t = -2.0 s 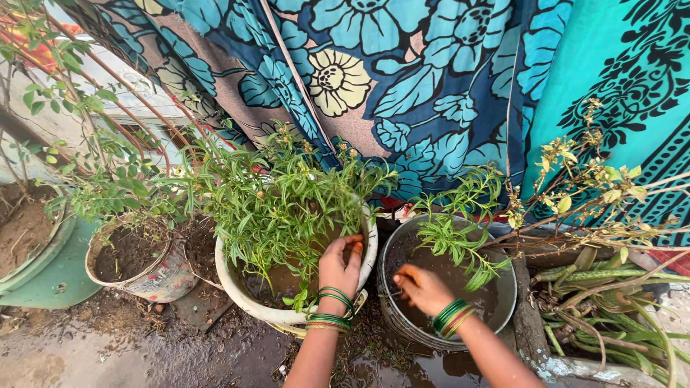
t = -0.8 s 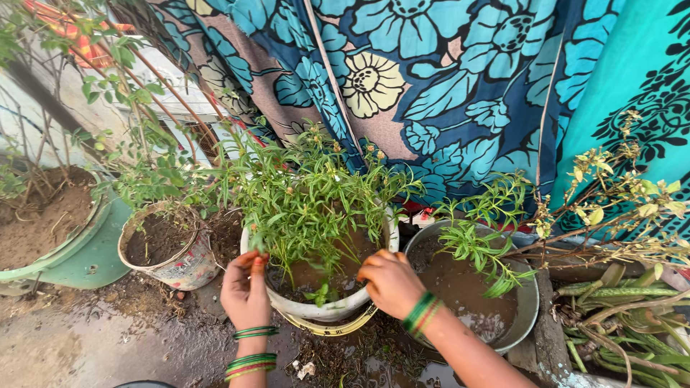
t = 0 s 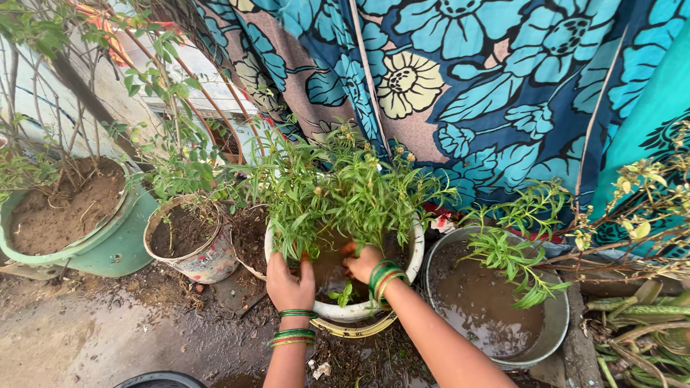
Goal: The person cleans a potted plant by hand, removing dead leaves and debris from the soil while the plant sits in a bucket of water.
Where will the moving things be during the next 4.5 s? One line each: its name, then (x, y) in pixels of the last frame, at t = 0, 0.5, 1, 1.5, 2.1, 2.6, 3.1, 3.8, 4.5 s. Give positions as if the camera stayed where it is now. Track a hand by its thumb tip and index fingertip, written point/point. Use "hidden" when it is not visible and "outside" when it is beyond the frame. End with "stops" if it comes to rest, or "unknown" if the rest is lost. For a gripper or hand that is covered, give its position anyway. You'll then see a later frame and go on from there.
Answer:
left hand: (307, 259)/(293, 252) (291, 259)/(274, 254) (317, 270)/(294, 245) (287, 255)/(274, 245) (289, 255)/(274, 247) (301, 255)/(276, 242) (294, 255)/(274, 253) (286, 250)/(274, 252) (282, 257)/(275, 255)
right hand: (345, 259)/(341, 248) (325, 265)/(324, 249) (324, 241)/(324, 237) (311, 280)/(305, 269) (323, 245)/(326, 237) (329, 244)/(328, 231) (327, 251)/(315, 233) (329, 257)/(331, 254) (308, 240)/(300, 226)

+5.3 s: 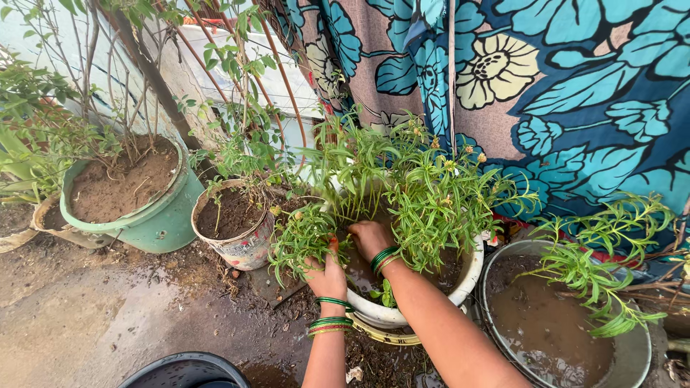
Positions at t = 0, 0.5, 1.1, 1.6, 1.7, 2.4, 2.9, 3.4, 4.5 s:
right hand: (358, 235)/(349, 228) (366, 237)/(368, 227) (368, 235)/(383, 235) (365, 241)/(366, 253) (359, 245)/(354, 249) (360, 234)/(352, 230) (373, 221)/(371, 222) (405, 198)/(398, 196) (383, 271)/(386, 278)

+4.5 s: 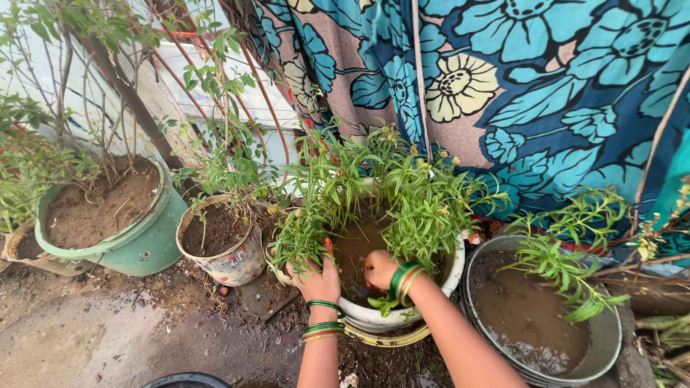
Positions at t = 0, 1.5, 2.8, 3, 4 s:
left hand: (327, 252)/(310, 247) (320, 260)/(288, 225) (343, 257)/(346, 228) (348, 258)/(351, 236) (351, 267)/(350, 246)
right hand: (367, 275)/(371, 281) (370, 294)/(350, 274) (385, 232)/(376, 224) (374, 238)/(366, 230) (377, 269)/(372, 267)

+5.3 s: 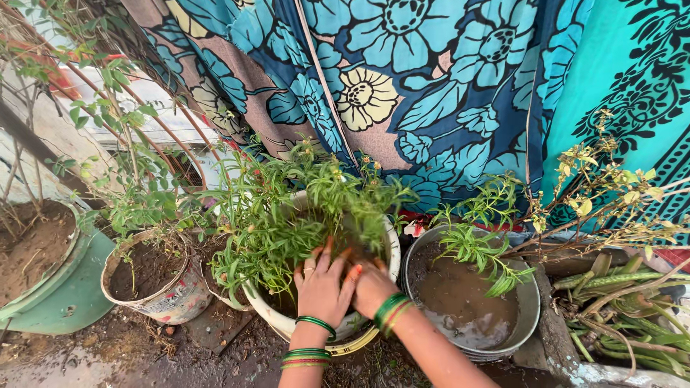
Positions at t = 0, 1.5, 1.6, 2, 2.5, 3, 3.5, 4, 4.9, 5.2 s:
bushy narrow-leaved green plant: (307, 216) (295, 213) (295, 214) (293, 215) (297, 215) (304, 215) (305, 218) stops
left hand: (355, 271)/(348, 252) (343, 289)/(331, 261) (345, 289)/(332, 262) (333, 270)/(331, 252) (326, 272)/(328, 258) (328, 277)/(325, 266) (320, 278)/(317, 264) (316, 293)/(317, 286) (325, 275)/(321, 261) (297, 286)/(299, 271)
right hand: (349, 292)/(347, 275) (350, 254)/(344, 250) (360, 254)/(355, 251) (392, 257)/(385, 248) (363, 281)/(363, 271) (352, 278)/(361, 274) (350, 290)/(353, 286) (348, 263)/(353, 261) (352, 261)/(354, 257) (397, 267)/(394, 261)

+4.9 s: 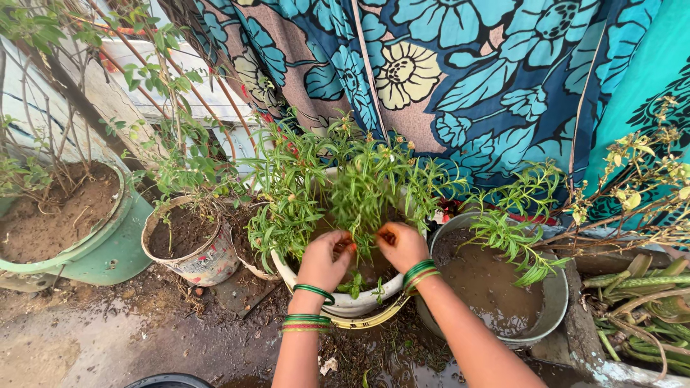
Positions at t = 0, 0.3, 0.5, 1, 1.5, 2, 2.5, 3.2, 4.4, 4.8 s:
left hand: (351, 249)/(348, 236) (324, 256)/(326, 242) (307, 269)/(299, 270) (328, 274)/(316, 268) (351, 277)/(344, 266) (332, 273)/(322, 271) (276, 275)/(258, 267) (283, 237)/(272, 232) (327, 242)/(319, 228) (266, 228)/(216, 214)
right hand: (378, 239)/(379, 235) (423, 249)/(421, 243) (459, 253)/(457, 241) (416, 276)/(420, 266) (437, 248)/(424, 221) (423, 274)/(421, 265) (329, 265)/(322, 258) (336, 235)/(334, 226) (332, 244)/(336, 229) (332, 246)/(333, 240)

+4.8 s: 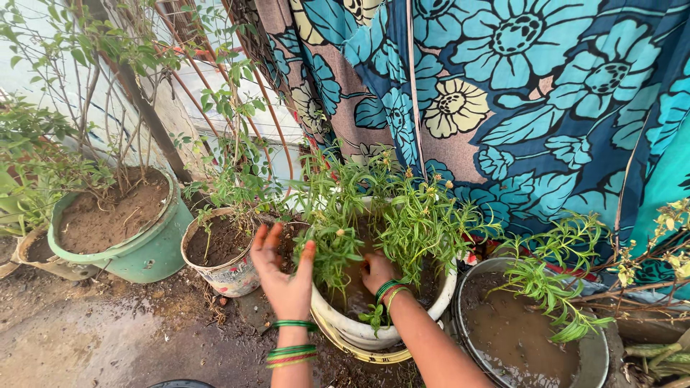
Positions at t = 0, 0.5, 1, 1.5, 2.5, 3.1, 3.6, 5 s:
left hand: (313, 245)/(268, 225) (380, 283)/(381, 268) (373, 301)/(357, 272) (375, 301)/(360, 277) (372, 300)/(364, 294) (378, 295)/(367, 292) (374, 294)/(359, 272) (372, 285)/(369, 271)
right hand: (363, 269)/(365, 264) (381, 240)/(373, 256) (365, 268)/(373, 259) (368, 264)/(374, 257) (364, 257)/(370, 261) (363, 245)/(367, 244) (368, 264)/(367, 250) (375, 253)/(373, 247)

